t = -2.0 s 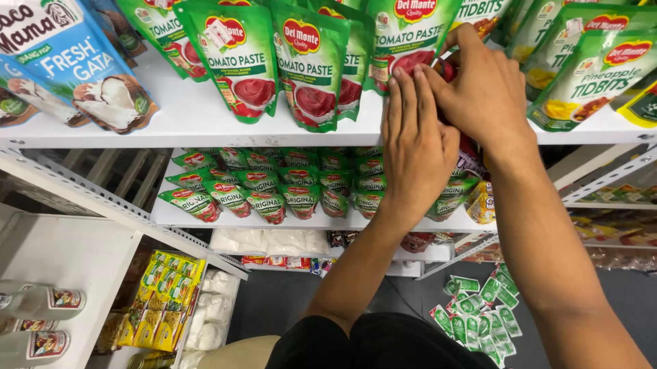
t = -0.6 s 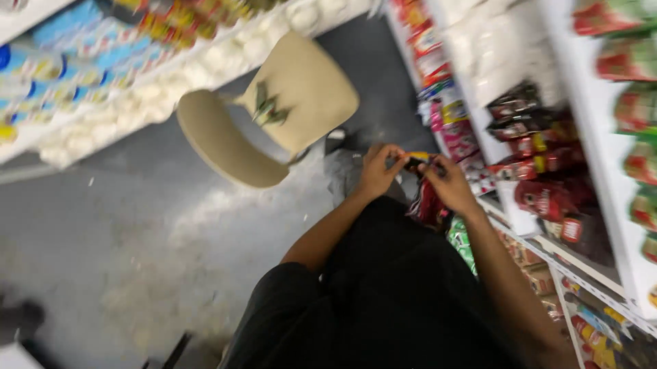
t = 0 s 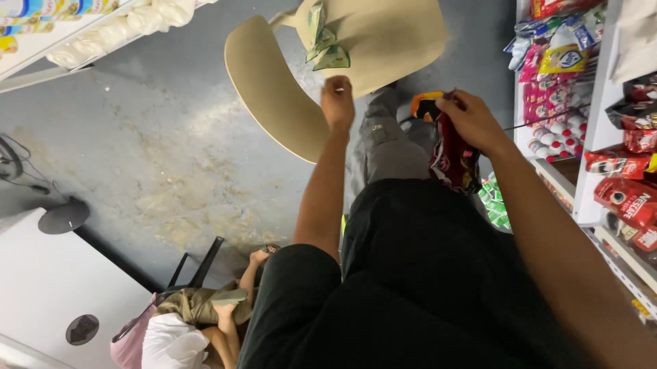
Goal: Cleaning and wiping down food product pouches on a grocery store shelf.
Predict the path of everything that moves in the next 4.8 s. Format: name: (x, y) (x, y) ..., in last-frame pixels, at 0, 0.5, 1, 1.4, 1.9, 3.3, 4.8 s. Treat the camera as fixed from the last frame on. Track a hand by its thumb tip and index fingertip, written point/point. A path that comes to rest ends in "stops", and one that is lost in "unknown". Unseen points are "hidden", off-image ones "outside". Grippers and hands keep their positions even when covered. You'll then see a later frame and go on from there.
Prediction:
multicolored patterned cloth: (450, 149) (465, 143) (478, 156) (533, 153) (656, 262) outside outside
green pineapple tidbits pouch: (331, 55) (335, 47) (399, 63) outside outside hidden hidden
left hand: (349, 82)/(345, 81) (334, 88)/(336, 63) (375, 80)/(371, 84) (476, 79)/(478, 83) outside unknown
right hand: (435, 100)/(438, 107) (466, 99)/(460, 105) (477, 105)/(472, 117) (596, 102)/(555, 89) outside unknown

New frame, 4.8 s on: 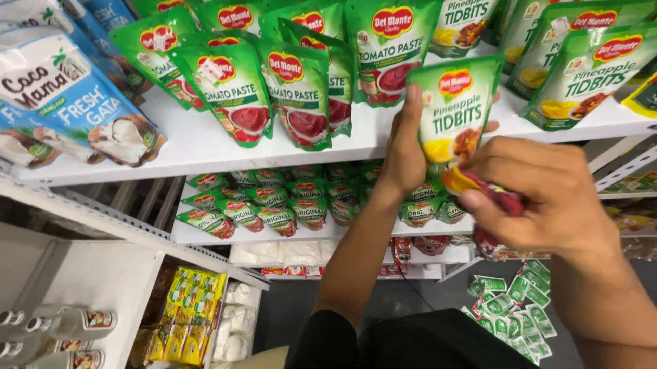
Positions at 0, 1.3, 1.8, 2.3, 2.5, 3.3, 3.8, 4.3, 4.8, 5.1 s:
multicolored patterned cloth: (485, 200) (407, 174) (426, 160) (445, 134) (440, 145) (474, 111) (494, 148) (467, 123) (477, 113) (475, 134)
green pineapple tidbits pouch: (454, 115) (370, 183) (322, 192) (417, 158) (452, 111) (481, 105) (466, 110) (480, 101) stops
green tomato paste pouch: (337, 80) (333, 78) (354, 80) (361, 73) stops
left hand: (410, 91)/(472, 83) (330, 172)/(359, 147) (276, 208)/(308, 155) (380, 141)/(416, 117) (396, 93)/(464, 83) (437, 110)/(438, 80) (415, 91)/(426, 73) (443, 109)/(440, 72) (442, 90)/(459, 121) (444, 84)/(453, 122)
right hand: (465, 195)/(468, 187) (365, 117)/(372, 122) (393, 109)/(382, 81) (438, 150)/(440, 128) (437, 170)/(439, 149) (458, 120)/(465, 95) (494, 157)/(497, 138) (446, 139)/(450, 119) (470, 130)/(474, 93) (472, 151)/(469, 121)

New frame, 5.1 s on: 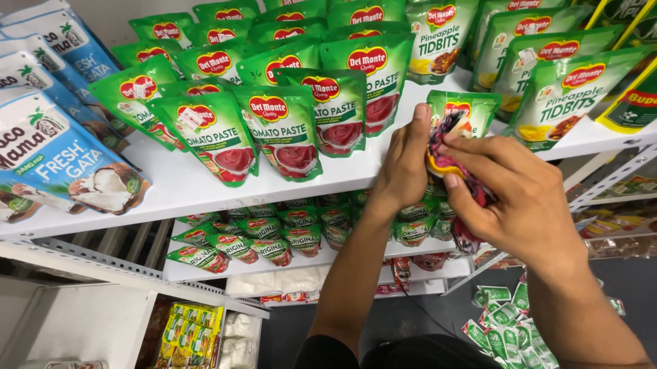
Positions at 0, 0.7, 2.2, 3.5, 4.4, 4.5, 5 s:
multicolored patterned cloth: (455, 164) (453, 166) (460, 169) (451, 170) (453, 177) (469, 189) (463, 144)
left hand: (419, 115)/(433, 149) (421, 115)/(437, 149) (421, 111)/(451, 124) (404, 112)/(444, 101) (413, 107)/(442, 136) (409, 104)/(443, 110) (410, 106)/(444, 114)
right hand: (453, 180)/(447, 151) (452, 183)/(446, 155) (461, 191)/(457, 141) (454, 193)/(443, 159) (453, 194)/(448, 162) (464, 191)/(456, 160) (460, 150)/(457, 111)

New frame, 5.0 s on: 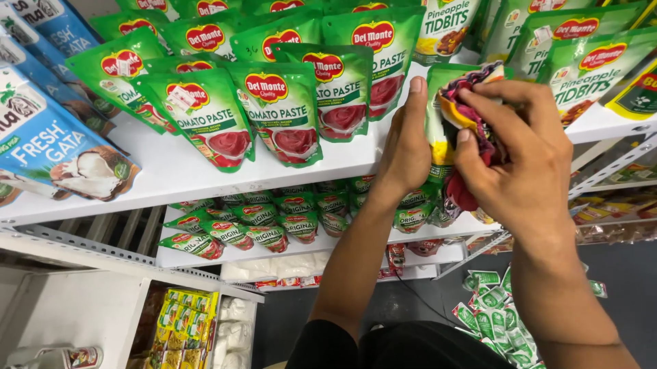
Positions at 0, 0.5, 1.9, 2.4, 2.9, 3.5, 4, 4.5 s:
multicolored patterned cloth: (470, 128) (455, 166) (485, 132) (454, 158) (493, 135) (484, 188) (470, 137) (505, 244)
green pineapple tidbits pouch: (452, 115) (461, 107) (448, 110) (456, 103) (443, 118) (438, 104) (449, 111) (418, 160)
left hand: (414, 88)/(448, 97) (417, 92)/(435, 85) (410, 89)/(430, 70) (422, 81)/(458, 43) (445, 99)/(451, 83) (427, 85)/(436, 76) (445, 92)/(461, 96) (361, 165)/(389, 103)
right hand: (466, 134)/(465, 93) (457, 187)/(443, 147) (482, 151)/(467, 104) (457, 189)/(439, 151) (491, 152)/(478, 105) (497, 205)/(486, 174) (472, 156)/(462, 114) (533, 268)/(534, 220)

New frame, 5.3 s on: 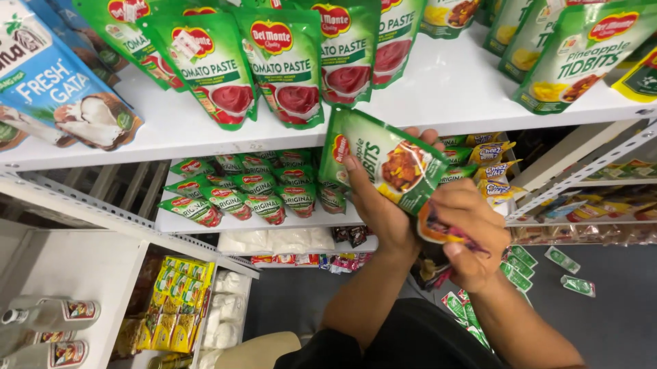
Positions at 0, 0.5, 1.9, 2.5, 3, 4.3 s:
multicolored patterned cloth: (439, 246) (455, 250) (383, 207) (394, 212) (422, 242) (481, 259)
green pineapple tidbits pouch: (384, 161) (382, 179) (379, 211) (383, 222) (397, 215) (429, 224)
left hand: (348, 161)/(409, 132) (337, 182)/(395, 142) (373, 163)/(407, 130) (375, 177)/(389, 139) (396, 174)/(417, 142) (420, 188)/(436, 184)
right hand: (448, 250)/(428, 216) (470, 253)/(446, 225) (394, 265)/(372, 204) (407, 266)/(379, 210) (425, 263)/(415, 242) (489, 269)/(464, 260)

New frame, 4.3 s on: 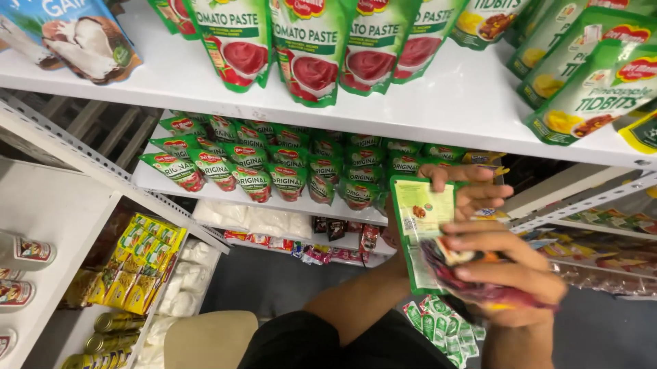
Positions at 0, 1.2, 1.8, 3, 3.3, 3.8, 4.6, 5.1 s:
multicolored patterned cloth: (474, 275) (380, 221) (395, 209) (397, 204) (412, 238) (445, 228) (440, 226) (399, 236)
green pineapple tidbits pouch: (426, 231) (369, 237) (391, 245) (377, 200) (370, 198) (398, 232) (376, 225) (356, 221)
left hand: (423, 192)/(440, 191) (351, 184)/(382, 182) (359, 176)/(392, 183) (346, 157)/(383, 159) (340, 159)/(371, 160) (378, 172)/(393, 183) (344, 177)/(362, 174) (322, 186)/(332, 182)
right hand: (481, 286)/(457, 273) (389, 269)/(370, 222) (401, 263)/(386, 207) (377, 248)/(386, 197) (388, 253)/(402, 229) (467, 263)/(439, 211) (467, 258)/(449, 190) (363, 269)/(393, 229)

